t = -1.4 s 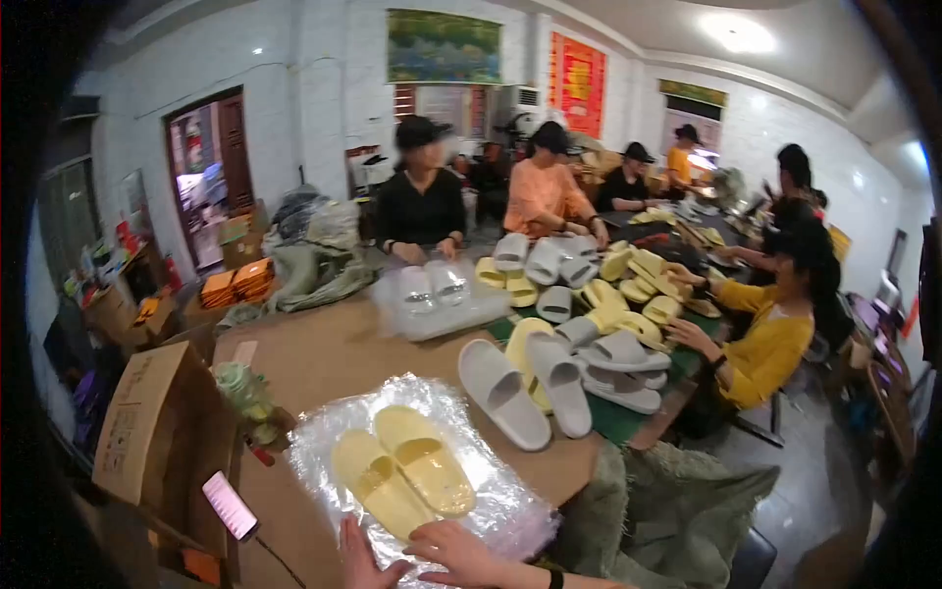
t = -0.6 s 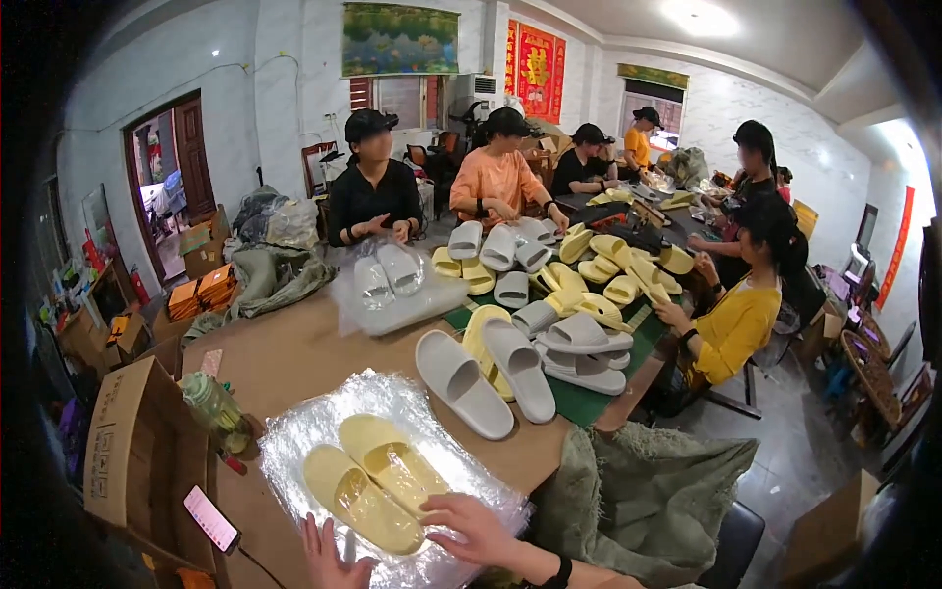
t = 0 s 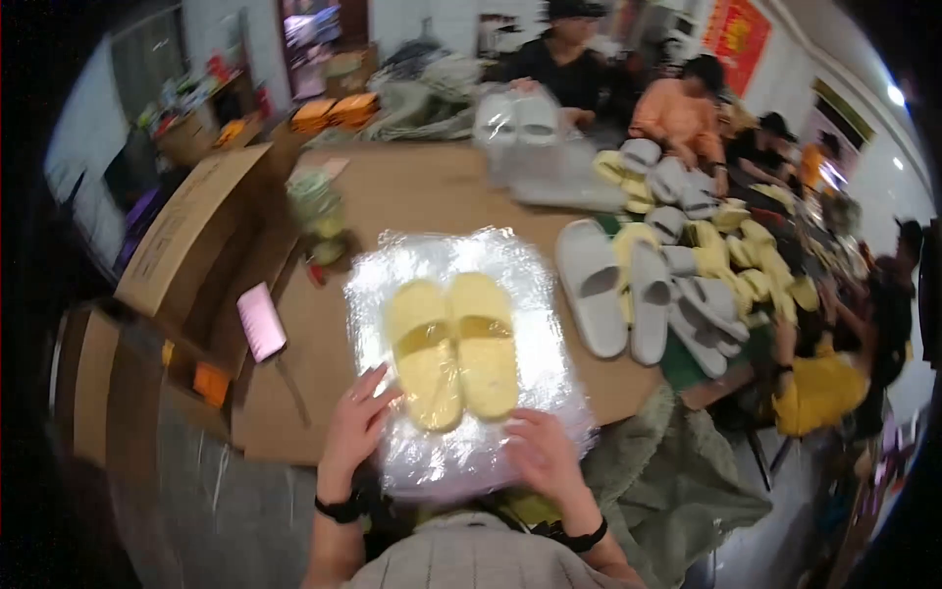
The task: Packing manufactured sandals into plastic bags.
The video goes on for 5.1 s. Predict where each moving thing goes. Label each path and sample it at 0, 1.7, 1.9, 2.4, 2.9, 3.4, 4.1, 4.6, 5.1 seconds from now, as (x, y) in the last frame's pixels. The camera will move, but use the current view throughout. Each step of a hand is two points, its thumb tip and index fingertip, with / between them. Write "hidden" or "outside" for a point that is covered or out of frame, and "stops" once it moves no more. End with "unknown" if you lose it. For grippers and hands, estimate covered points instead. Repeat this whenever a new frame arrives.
yellow sandals in clear plastic bag: (453, 350) (453, 348) (453, 348) (453, 348) (453, 348) (453, 348) (465, 376) stops
left hand: (385, 412)/(396, 391) (398, 549)/(407, 546) (383, 551)/(391, 545) (376, 502)/(376, 499) (385, 535)/(395, 515) (396, 468)/(405, 442) (391, 485)/(394, 477) (395, 450)/(387, 456) (390, 443)/(394, 449)
right hand: (511, 448)/(510, 432) (533, 492)/(534, 493) (539, 477)/(539, 479) (555, 494)/(552, 493) (566, 492)/(568, 483) (558, 447)/(556, 440) (565, 461)/(570, 460) (560, 440)/(569, 433) (476, 470)/(478, 442)

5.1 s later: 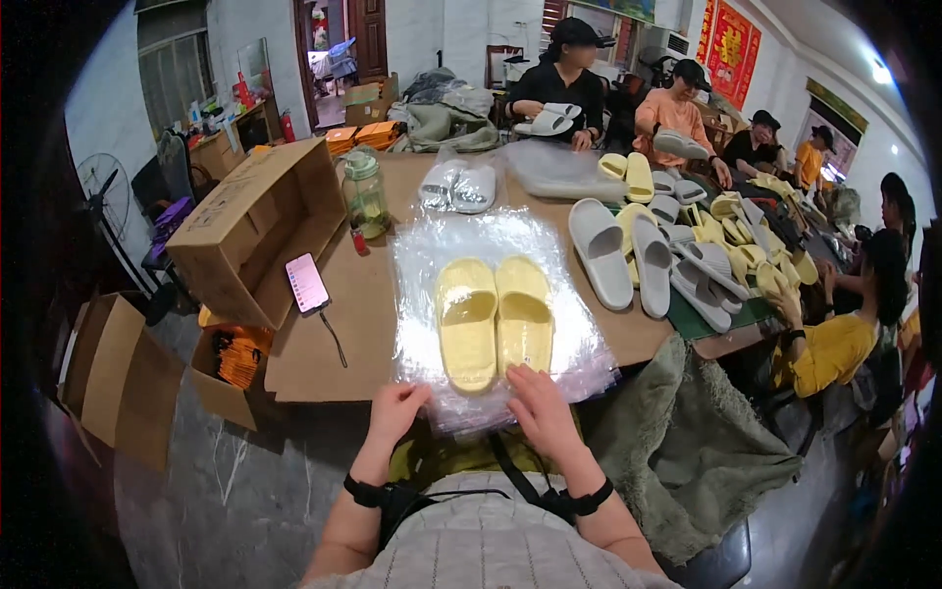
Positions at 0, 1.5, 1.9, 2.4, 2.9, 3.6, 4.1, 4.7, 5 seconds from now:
yellow sandals in clear plastic bag: (495, 322) (652, 380) (680, 452) hidden hidden hidden hidden hidden hidden
pair of gray sandals: (626, 259) (626, 259) (626, 259) (626, 259) (626, 259) (623, 314) (675, 272) (521, 326) (520, 323)
left hand: (425, 387)/(427, 396) (434, 314)/(432, 300) (449, 310)/(448, 297) (427, 315)/(424, 302) (444, 317)/(440, 303) stops
right hand: (508, 403)/(509, 375) (668, 378)/(664, 380) (682, 462)/(680, 457) (648, 321)/(657, 313) (618, 299)/(638, 286) (619, 316)/(642, 315) (683, 285)/(690, 299) (512, 325)/(526, 327) (519, 323)/(533, 330)

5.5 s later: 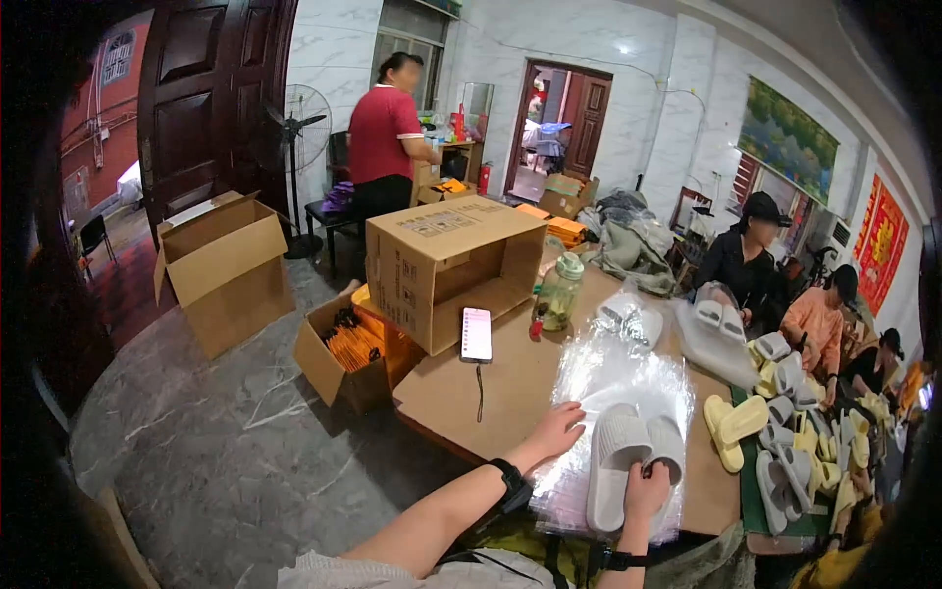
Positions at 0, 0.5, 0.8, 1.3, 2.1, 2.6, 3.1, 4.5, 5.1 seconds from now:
left hand: (582, 428)/(582, 414) (581, 428)/(584, 416) (553, 416)/(557, 405) (564, 422)/(567, 411) stops
right hand: (639, 464)/(647, 476) (640, 466)/(646, 475) (618, 456)/(627, 464) (622, 459)/(632, 466) stops

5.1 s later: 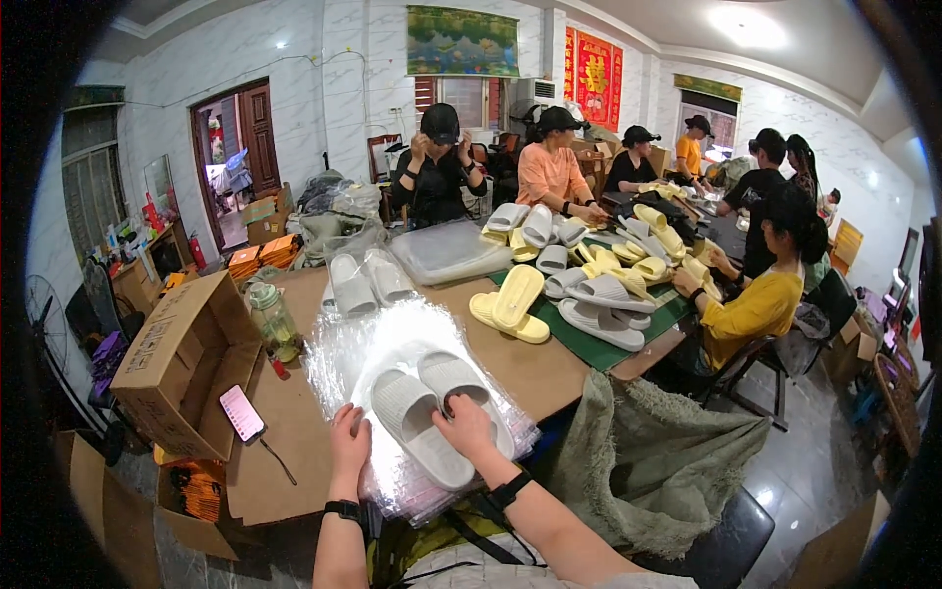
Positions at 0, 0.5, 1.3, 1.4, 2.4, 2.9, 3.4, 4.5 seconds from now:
pair of gray sandals: (437, 412) (439, 411) (507, 415) (519, 414) (533, 432) (535, 432) (536, 430) (506, 454)
left hand: (364, 423)/(359, 411) (362, 422)/(358, 408) (421, 480)/(410, 453) (421, 478)/(410, 452) (428, 476)/(416, 450) (416, 471)/(406, 454) (416, 454)/(413, 449) (419, 438)/(420, 430)
right hand: (434, 411)/(452, 413) (434, 411)/(450, 412) (506, 418)/(518, 423) (523, 420)/(533, 425) (550, 440)/(557, 436) (549, 439)/(563, 443) (553, 437)/(560, 431) (514, 467)/(529, 467)

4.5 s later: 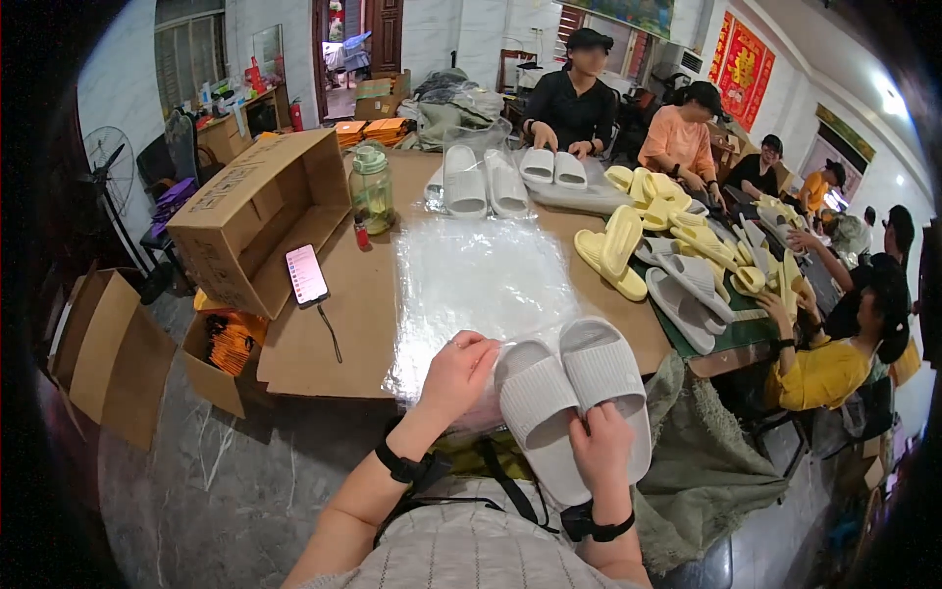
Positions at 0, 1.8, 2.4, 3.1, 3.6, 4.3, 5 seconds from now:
pair of gray sandals: (573, 402) (504, 312) (502, 307) (502, 309) (500, 306) (497, 297) (673, 404)
clear plastic bag: (483, 306) (499, 318) (502, 304) (498, 309) (495, 306) (497, 302) (672, 408)
left hand: (496, 354)/(497, 347) (448, 386)/(444, 392) (413, 357)/(421, 354) (431, 358)/(421, 326) unknown
right hand: (573, 419)/(588, 424) (598, 363)/(597, 364) (605, 350)/(596, 350) (581, 357)/(616, 326) (531, 367)/(552, 329) (491, 289)/(506, 291) (673, 417)/(669, 419)

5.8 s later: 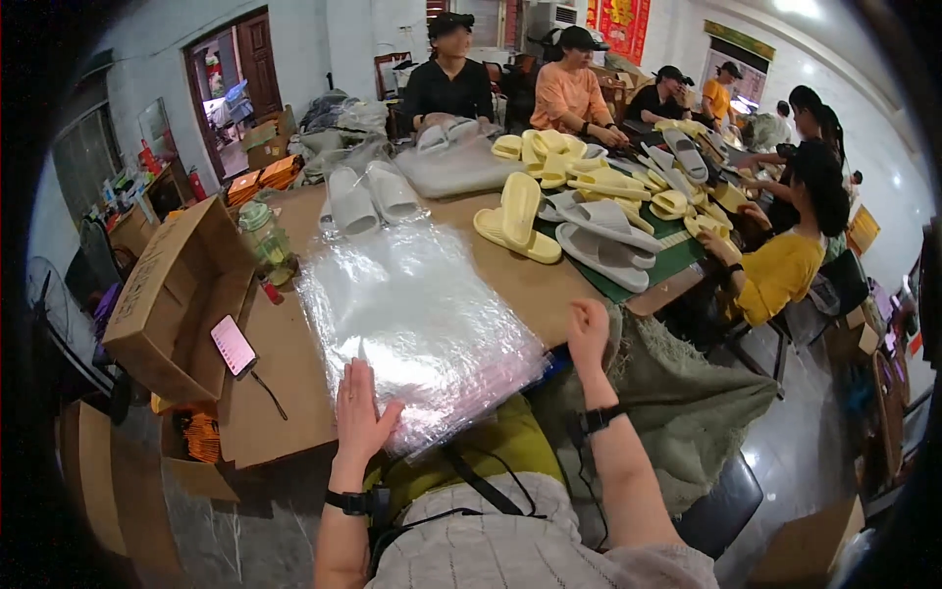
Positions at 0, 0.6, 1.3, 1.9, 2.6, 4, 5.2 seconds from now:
yellow sandal: (517, 239) (515, 255) (535, 307) (535, 307) (552, 293) (512, 336) (574, 373)
yellow sandal: (520, 209) (530, 221) (540, 249) (568, 294) (587, 273) (557, 315) (602, 342)
right hand: (573, 310)/(575, 304) (533, 294)/(535, 280) (578, 282)/(582, 262) (599, 311)/(603, 297) (572, 292)/(584, 298) (532, 329)/(545, 329) (586, 373)/(595, 348)

